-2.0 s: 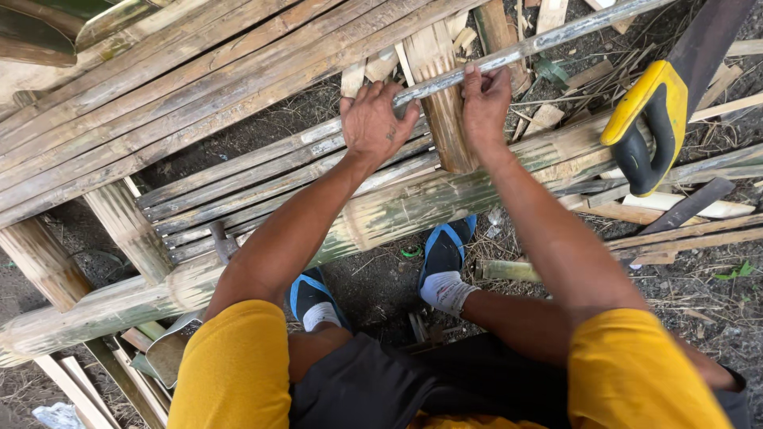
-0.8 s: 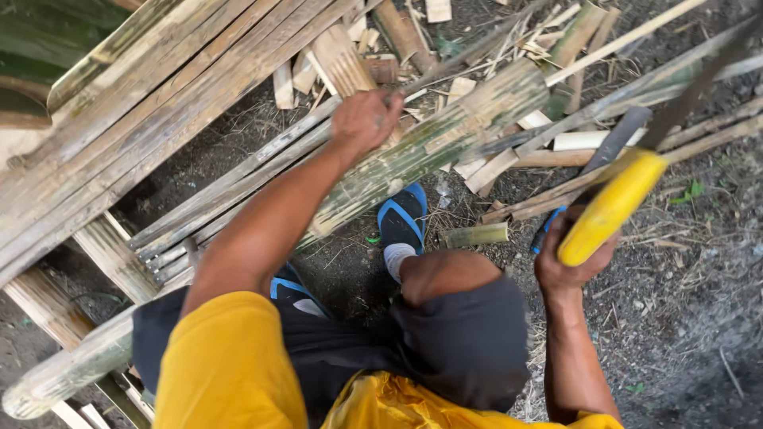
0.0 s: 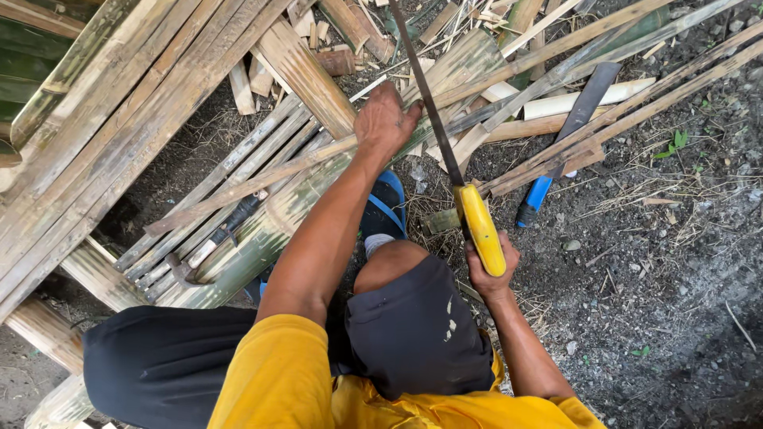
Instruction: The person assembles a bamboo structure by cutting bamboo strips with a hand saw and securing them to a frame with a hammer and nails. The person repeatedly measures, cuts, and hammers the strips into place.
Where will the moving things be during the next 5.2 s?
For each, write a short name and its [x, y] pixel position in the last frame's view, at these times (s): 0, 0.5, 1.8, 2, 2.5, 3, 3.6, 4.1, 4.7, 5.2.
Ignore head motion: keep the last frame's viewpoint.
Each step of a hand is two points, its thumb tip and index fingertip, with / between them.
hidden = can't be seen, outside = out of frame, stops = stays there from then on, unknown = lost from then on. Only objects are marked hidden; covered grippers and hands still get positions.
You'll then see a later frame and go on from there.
hand saw with yellow and black handle: [457, 179] [442, 167] [445, 156] [430, 118] [430, 124] [464, 222] [474, 136] [463, 7] [456, 18] [456, 18]
thin grey bamboo strip: [381, 129] [381, 132] [381, 130] [379, 127] [379, 131] [374, 130] [294, 171] [204, 157] [160, 169] [164, 174]
left hand: [417, 109]/[396, 107] [415, 112]/[397, 113] [415, 120]/[398, 113] [416, 117]/[399, 111] [414, 117]/[397, 115] [413, 112]/[395, 111] [354, 148]/[343, 124] [220, 158]/[212, 133] [172, 176]/[154, 154] [136, 223]/[116, 204]
right hand: [471, 242]/[478, 239] [451, 225]/[457, 224] [457, 215]/[461, 210] [446, 186]/[446, 179] [445, 189]/[450, 184] [488, 299]/[490, 281] [476, 198]/[477, 200] [439, 85]/[458, 66] [270, 83]/[251, 72] [281, 80]/[266, 72]

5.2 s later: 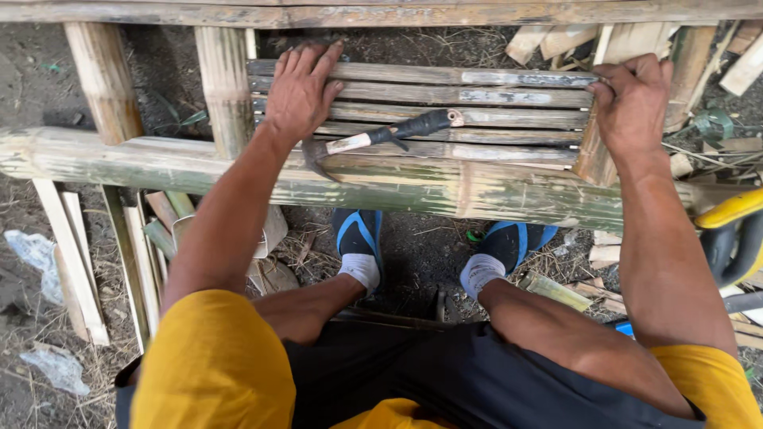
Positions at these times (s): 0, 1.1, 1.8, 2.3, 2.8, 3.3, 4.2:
claw hammer with black grip: [372, 137] [377, 135] [656, 143] [636, 144] [632, 138] [630, 124] [640, 137]
left hand: [340, 86]/[338, 49] [259, 242]/[242, 240] [538, 92]/[545, 86] [602, 83]/[609, 75] [600, 85]/[604, 78] [557, 89]/[533, 76] [562, 82]/[536, 78]
right hand: [598, 98]/[600, 80] [434, 139]/[415, 112] [657, 193]/[674, 182] [659, 191]/[677, 173] [652, 178]/[672, 162] [643, 171]/[658, 163] [657, 181]/[677, 164]

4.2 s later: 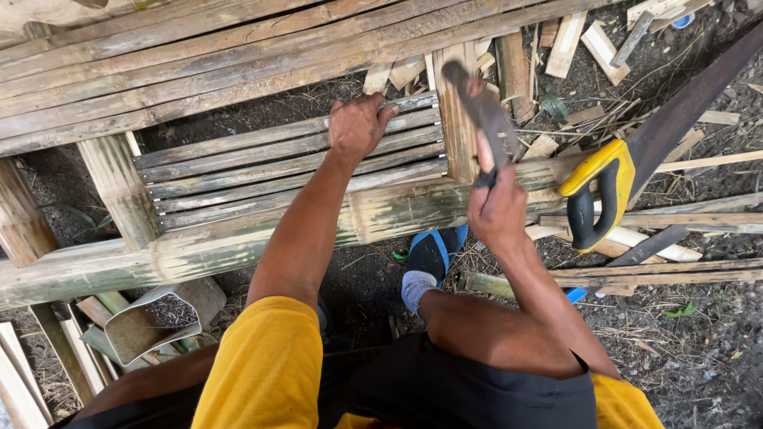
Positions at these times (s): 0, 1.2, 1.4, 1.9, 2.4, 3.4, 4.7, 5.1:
claw hammer with black grip: [484, 137] [345, 156] [272, 187] [135, 209] [158, 197] [96, 209] [112, 214] [112, 198]
left hand: [396, 109]/[380, 109] [189, 306]/[175, 305] [192, 304]/[196, 304] [196, 300]/[206, 305] [148, 328]/[144, 328] [134, 180]/[123, 178] [202, 174]/[176, 144] [200, 176]/[172, 143]
right hand: [484, 172]/[491, 155] [393, 170]/[404, 157] [336, 184]/[345, 162] [200, 207]/[211, 199] [216, 200]/[225, 194] [193, 208]/[142, 189] [193, 209]/[141, 190] [202, 203]/[160, 183]

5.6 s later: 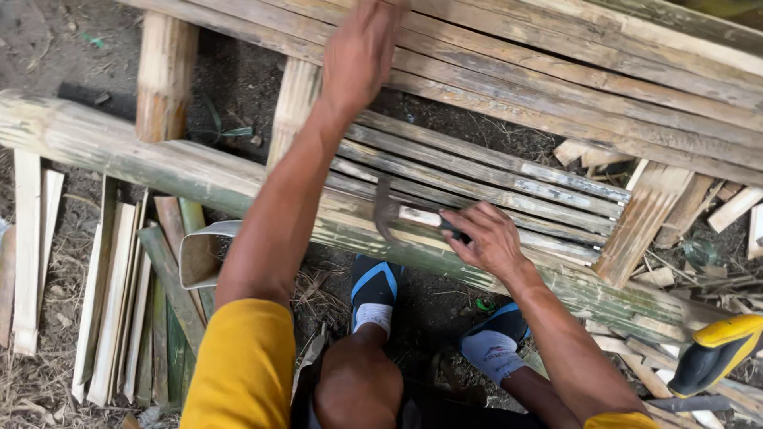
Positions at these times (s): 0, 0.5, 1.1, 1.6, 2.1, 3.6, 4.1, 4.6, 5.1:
claw hammer with black grip: [429, 219] [431, 219] [412, 196] stops
thin grey bamboo strip: hidden hidden [502, 137] [465, 105] [454, 137] [605, 178] [585, 174] [625, 185] [627, 184]
right hand: [444, 233]/[443, 213] [455, 230]/[455, 212] [616, 161]/[584, 145] [658, 139]/[641, 123] [719, 219]/[699, 201] [669, 190]/[663, 201] [665, 201]/[660, 212] [668, 199]/[665, 207] [673, 242]/[677, 250]

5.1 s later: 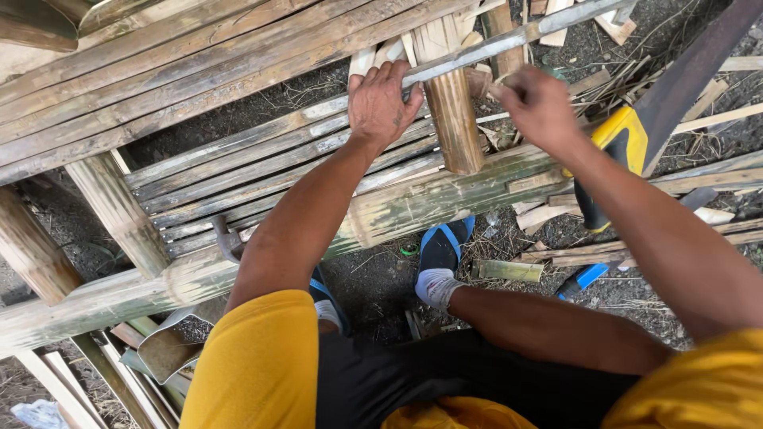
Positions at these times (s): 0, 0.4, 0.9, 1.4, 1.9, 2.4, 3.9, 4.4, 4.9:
hand saw with yellow and black handle: [644, 129] [641, 140] [709, 230] [582, 257] [551, 257] [556, 210] [539, 278] [541, 239] [543, 191]
thin grey bamboo strip: [408, 76] [405, 75] [404, 81] [497, 166] [497, 177] [481, 183] stops
left hand: [418, 88]/[404, 69] [417, 86]/[401, 65] [421, 88]/[406, 77] [537, 171]/[516, 167] [538, 173]/[521, 148] [527, 182]/[511, 151] [523, 189]/[519, 158] stops
right hand: [501, 90]/[514, 94] [561, 190]/[600, 173] [613, 274]/[627, 270] [558, 324]/[566, 318] [532, 320]/[542, 314] [538, 274]/[543, 268] [530, 338]/[535, 331] [530, 303]/[533, 298] [530, 251]/[529, 249]

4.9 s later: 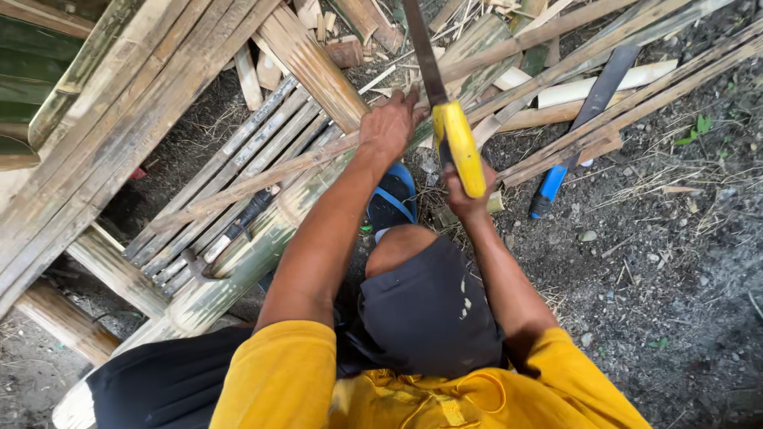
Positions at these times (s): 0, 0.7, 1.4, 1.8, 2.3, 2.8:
hand saw with yellow and black handle: [440, 105] [486, 15] [451, 22] stops
thin grey bamboo strip: [384, 123] [236, 170] [185, 163] [182, 158] [190, 155] [189, 156]
left hand: [424, 110]/[413, 82] [312, 118]/[295, 76] [197, 174]/[181, 151] [184, 164]/[162, 149] [180, 170]/[170, 163] [158, 295]/[152, 284]
right hand: [450, 165]/[451, 164] [453, 95]/[470, 83] [280, 76]/[266, 62] [274, 65]/[264, 59] [281, 67]/[275, 61] [270, 67]/[262, 60]

